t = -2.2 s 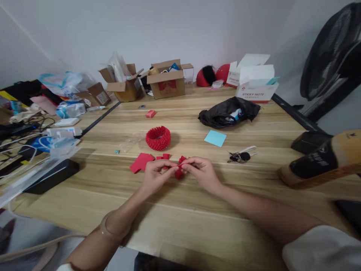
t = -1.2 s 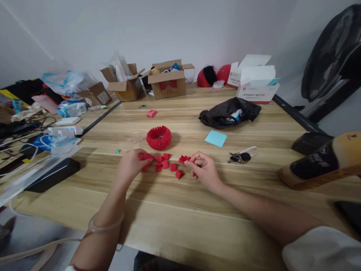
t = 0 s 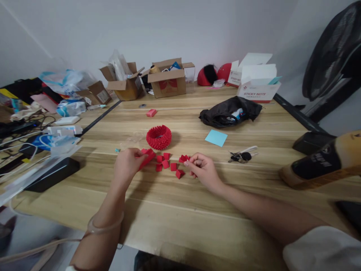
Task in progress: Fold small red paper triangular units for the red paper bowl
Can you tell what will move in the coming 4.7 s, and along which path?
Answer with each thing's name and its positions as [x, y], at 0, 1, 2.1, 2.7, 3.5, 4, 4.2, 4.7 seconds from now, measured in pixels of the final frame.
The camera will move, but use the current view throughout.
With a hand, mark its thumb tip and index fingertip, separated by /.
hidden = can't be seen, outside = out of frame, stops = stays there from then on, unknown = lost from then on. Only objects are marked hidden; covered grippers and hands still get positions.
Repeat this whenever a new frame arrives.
small red paper piece: [147, 154] [182, 159] [181, 164] stops
left hand: [147, 155]/[144, 159] [180, 168]/[182, 167] [179, 167]/[180, 165] [181, 168]/[180, 162] [181, 168]/[181, 162] [180, 168]/[182, 164] [181, 168]/[182, 164] [179, 166]/[178, 164]
right hand: [184, 163]/[190, 167] [182, 166]/[177, 166] [181, 166]/[182, 171] [182, 163]/[182, 171] [184, 161]/[181, 168] [183, 163]/[182, 170] [181, 165]/[182, 174] [177, 172]/[181, 179]

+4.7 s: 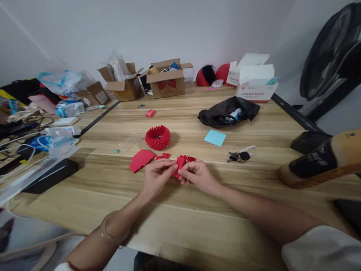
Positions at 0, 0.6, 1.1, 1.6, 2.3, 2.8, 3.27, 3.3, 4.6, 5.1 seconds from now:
left hand: [178, 167]/[177, 164] [173, 164]/[167, 150] [177, 167]/[179, 172] [179, 168]/[179, 168] [181, 169]/[180, 165] [178, 166]/[179, 163] [179, 167]/[181, 165] [179, 167]/[181, 166] [177, 169]/[176, 169] [177, 167]/[177, 168]
right hand: [176, 172]/[179, 179] [178, 170]/[180, 173] [183, 167]/[182, 169] [178, 173]/[178, 167] [181, 167]/[184, 166] [181, 166]/[181, 164] [182, 166]/[182, 165] [182, 166]/[182, 165] [181, 168]/[180, 170] [182, 165]/[183, 169]

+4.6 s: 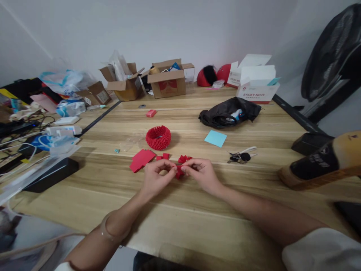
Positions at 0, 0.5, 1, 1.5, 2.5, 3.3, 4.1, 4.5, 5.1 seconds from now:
small red paper piece: [179, 166] [181, 165] [185, 160] [185, 159] hidden hidden hidden hidden hidden
small red paper piece: hidden hidden [146, 156] [147, 153] [183, 162] [179, 168] stops
left hand: [177, 169]/[176, 170] [177, 167]/[178, 168] [148, 164]/[147, 160] [146, 158]/[145, 162] [179, 172]/[183, 171] [177, 167]/[177, 164] [179, 169]/[182, 164] stops
right hand: [181, 168]/[181, 170] [183, 165]/[184, 169] [186, 160]/[192, 161] [186, 159]/[192, 162] [180, 168]/[176, 165] [179, 169]/[178, 175] [184, 163]/[182, 170] [184, 163]/[182, 170] [184, 162]/[182, 167]

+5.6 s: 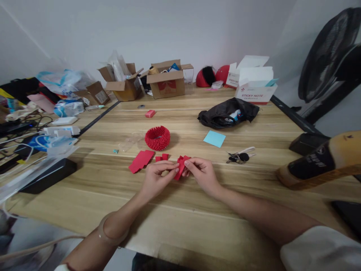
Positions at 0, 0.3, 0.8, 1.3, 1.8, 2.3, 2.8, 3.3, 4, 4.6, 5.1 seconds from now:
right hand: [184, 162]/[182, 169] [183, 162]/[182, 169] [178, 168]/[182, 176] [178, 169]/[182, 177] [178, 169]/[182, 176] [175, 174]/[179, 179] [184, 164]/[183, 167] [180, 170]/[177, 172] [182, 166]/[183, 165] stops

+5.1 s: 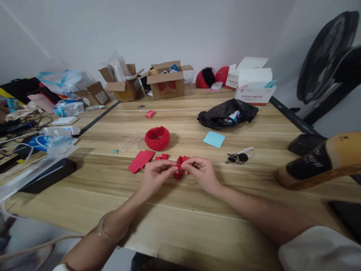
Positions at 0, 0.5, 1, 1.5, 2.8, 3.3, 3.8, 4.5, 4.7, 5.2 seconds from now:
small red paper piece: hidden hidden [146, 156] [146, 154] [142, 159] [146, 158] [176, 166] [181, 163] [181, 164] [179, 167]
left hand: [178, 169]/[177, 167] [178, 168]/[177, 165] [150, 159]/[149, 158] [147, 158]/[147, 159] [138, 157]/[139, 155] [148, 156]/[143, 158] [174, 171]/[172, 174] [179, 174]/[180, 173] [179, 171]/[179, 170] [178, 169]/[178, 167]
right hand: [181, 166]/[182, 168] [181, 166]/[182, 168] [182, 162]/[187, 163] [183, 162]/[187, 165] [182, 162]/[186, 166] [182, 163]/[185, 167] [179, 168]/[172, 165] [180, 168]/[176, 159] [181, 167]/[176, 159] [180, 168]/[179, 161]

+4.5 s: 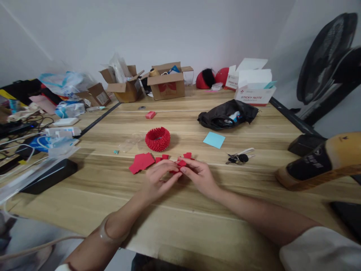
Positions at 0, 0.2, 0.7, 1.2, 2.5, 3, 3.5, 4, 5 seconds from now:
left hand: [179, 174]/[180, 173] [179, 172]/[179, 170] [178, 170]/[178, 168] [179, 173]/[180, 165] [178, 169]/[180, 164] [179, 170]/[180, 165] [179, 171]/[182, 167] [178, 170]/[181, 166] [176, 168]/[178, 165]
right hand: [180, 169]/[176, 160] [181, 167]/[177, 160] [180, 169]/[179, 162] [182, 165]/[181, 168] [181, 165]/[179, 169] [181, 165]/[180, 169] [183, 163]/[182, 169] [182, 163]/[181, 169] [175, 176]/[179, 182]

